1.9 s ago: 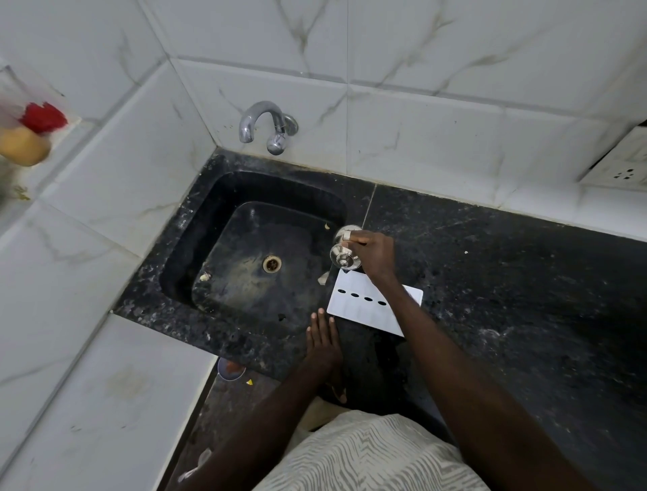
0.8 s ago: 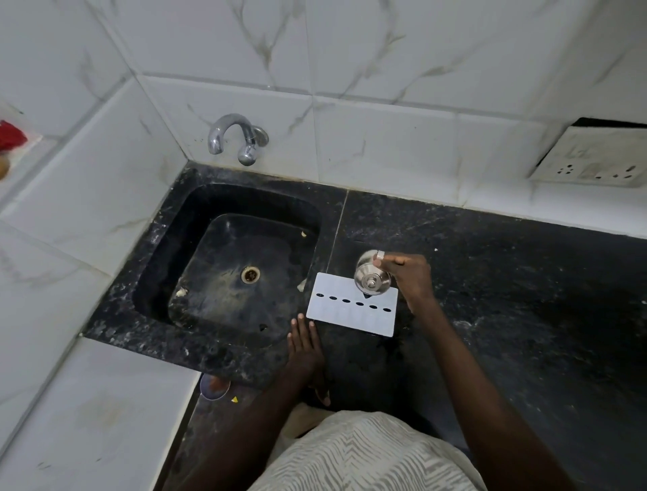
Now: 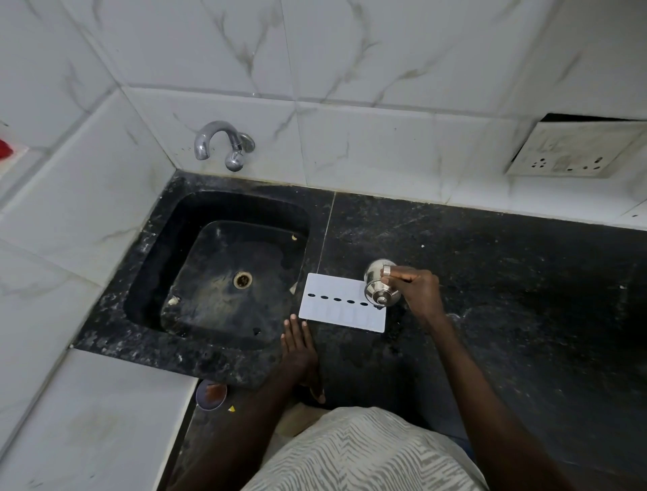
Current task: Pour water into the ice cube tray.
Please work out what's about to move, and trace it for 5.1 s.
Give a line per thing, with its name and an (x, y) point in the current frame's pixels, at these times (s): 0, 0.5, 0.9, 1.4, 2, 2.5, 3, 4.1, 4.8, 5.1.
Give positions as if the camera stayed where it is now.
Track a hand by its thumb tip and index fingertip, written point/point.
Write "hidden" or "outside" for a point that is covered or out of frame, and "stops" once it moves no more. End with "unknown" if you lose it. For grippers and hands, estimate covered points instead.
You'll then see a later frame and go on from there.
small steel pot with lid: (381, 283) (384, 281) (382, 284) (371, 282) (365, 282) (353, 280) (352, 278) (337, 274) (321, 274) (319, 271)
right hand: (386, 283)/(388, 273) (389, 282)/(391, 272) (385, 278)/(390, 268) (375, 281)/(379, 271) (369, 276)/(373, 268) (358, 278)/(359, 269) (357, 276)/(360, 267) (342, 271)/(344, 262) (325, 273)/(326, 263) (323, 270)/(323, 261)

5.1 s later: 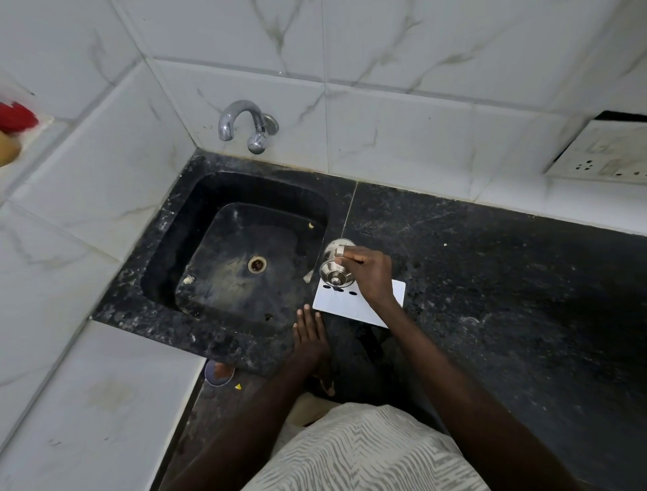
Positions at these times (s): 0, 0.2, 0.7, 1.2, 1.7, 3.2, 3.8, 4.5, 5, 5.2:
small steel pot with lid: (338, 264) (335, 264) (327, 263) (326, 259) (326, 257) (382, 240) stops
left hand: (333, 386)/(311, 315) (333, 384)/(310, 315) (333, 389)/(310, 315) (336, 389)/(310, 315) (335, 386)/(310, 316) (340, 374)/(307, 311) (341, 388)/(307, 330) (338, 382)/(313, 314) (315, 313)/(318, 322) (321, 305)/(320, 305)
right hand: (342, 263)/(342, 254) (338, 257)/(342, 250) (330, 256)/(334, 248) (329, 256)/(332, 247) (330, 254)/(332, 246) (386, 219)/(389, 224) (389, 222)/(391, 226) (416, 289)/(412, 285) (397, 312)/(399, 301) (399, 316)/(400, 301)

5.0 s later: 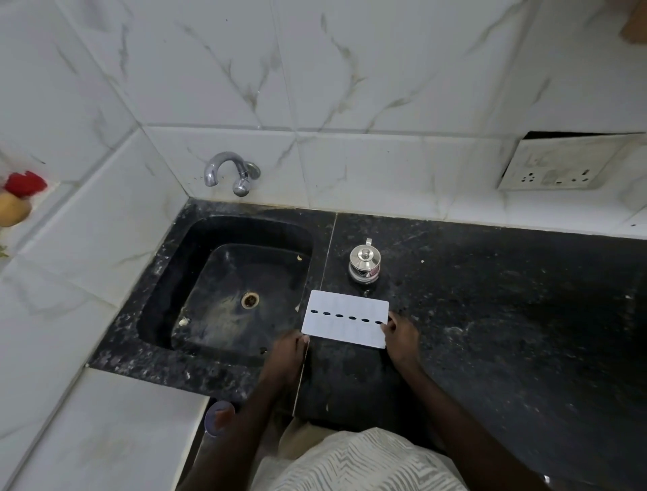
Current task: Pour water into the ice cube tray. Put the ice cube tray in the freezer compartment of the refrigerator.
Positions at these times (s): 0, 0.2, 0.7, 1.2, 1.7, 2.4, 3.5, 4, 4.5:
white ice cube tray: (346, 319) (348, 322) (351, 335) (354, 341) (323, 372) outside outside outside outside
left hand: (304, 336)/(308, 345) (309, 328)/(309, 330) (310, 329)/(311, 332) (310, 346)/(311, 345) (263, 382)/(266, 382) outside outside unknown
right hand: (383, 328)/(384, 318) (386, 333)/(386, 318) (391, 346)/(389, 329) (397, 345)/(396, 334) (378, 367)/(374, 352) (288, 489)/(278, 475) outside unknown

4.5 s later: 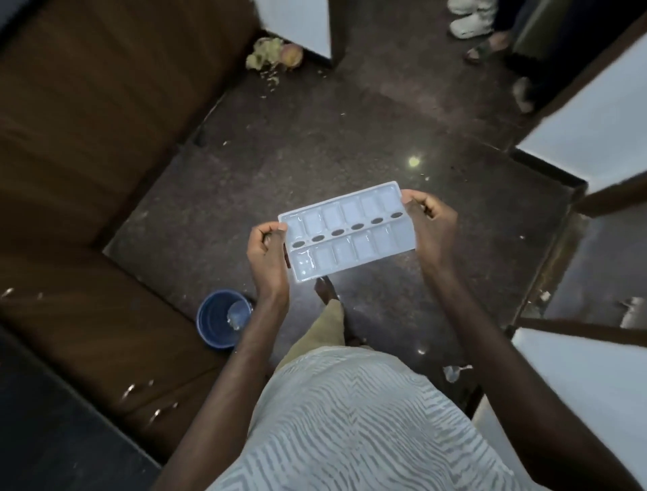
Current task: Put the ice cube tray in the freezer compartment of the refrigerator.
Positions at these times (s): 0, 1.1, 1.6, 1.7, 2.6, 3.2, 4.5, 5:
white ice cube tray: (348, 231) (209, 110) outside outside outside outside outside outside
left hand: (281, 228)/(284, 229) (149, 132)/(147, 128) (187, 9)/(188, 7) outside outside outside outside outside
right hand: (407, 202)/(399, 198) (246, 61)/(240, 64) outside outside outside outside outside outside

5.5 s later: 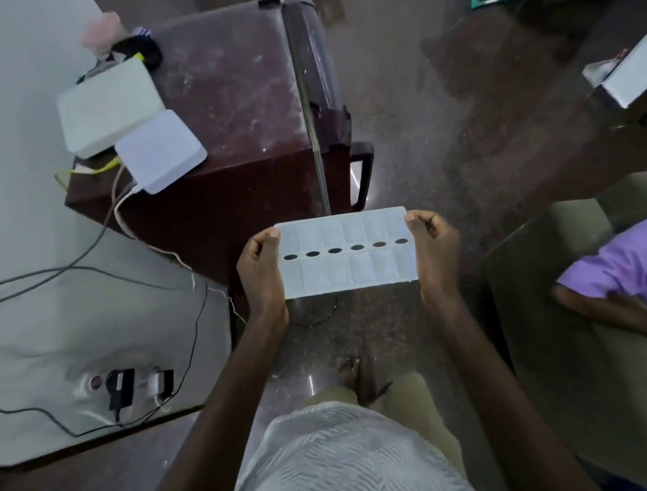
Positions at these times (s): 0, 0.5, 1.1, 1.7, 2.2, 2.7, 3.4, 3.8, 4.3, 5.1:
white ice cube tray: (346, 252) (457, 129) (518, 50) outside outside outside (504, 8) (469, 44) (447, 79) (442, 95)
left hand: (275, 234)/(278, 233) (394, 117)/(395, 121) (463, 41)/(463, 51) outside outside outside (498, 27)/(492, 25) (471, 58)/(458, 65) (444, 98)/(437, 100) (444, 118)/(437, 118)
right hand: (410, 217)/(406, 219) (516, 91)/(509, 97) (564, 4)/(557, 21) outside outside outside outside outside/(429, 4) (363, 61)/(333, 43) (343, 87)/(305, 77)

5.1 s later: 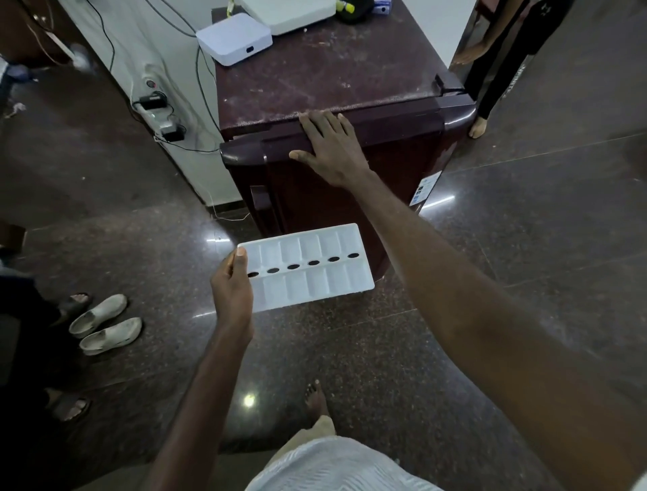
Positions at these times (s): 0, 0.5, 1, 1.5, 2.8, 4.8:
white ice cube tray: (305, 267) (301, 276) (337, 309) (375, 314) (341, 209) hidden
maroon refrigerator door: (342, 187) (354, 194) (394, 204) (426, 245) (490, 260) (490, 260)
left hand: (241, 248)/(257, 250) (225, 249)/(244, 255) (243, 285)/(266, 289) (286, 294)/(307, 300) (292, 194)/(302, 204) unknown
right hand: (295, 152)/(308, 119) (308, 165)/(313, 138) (351, 194)/(353, 196) (438, 237)/(430, 234) (393, 205)/(388, 212) unknown

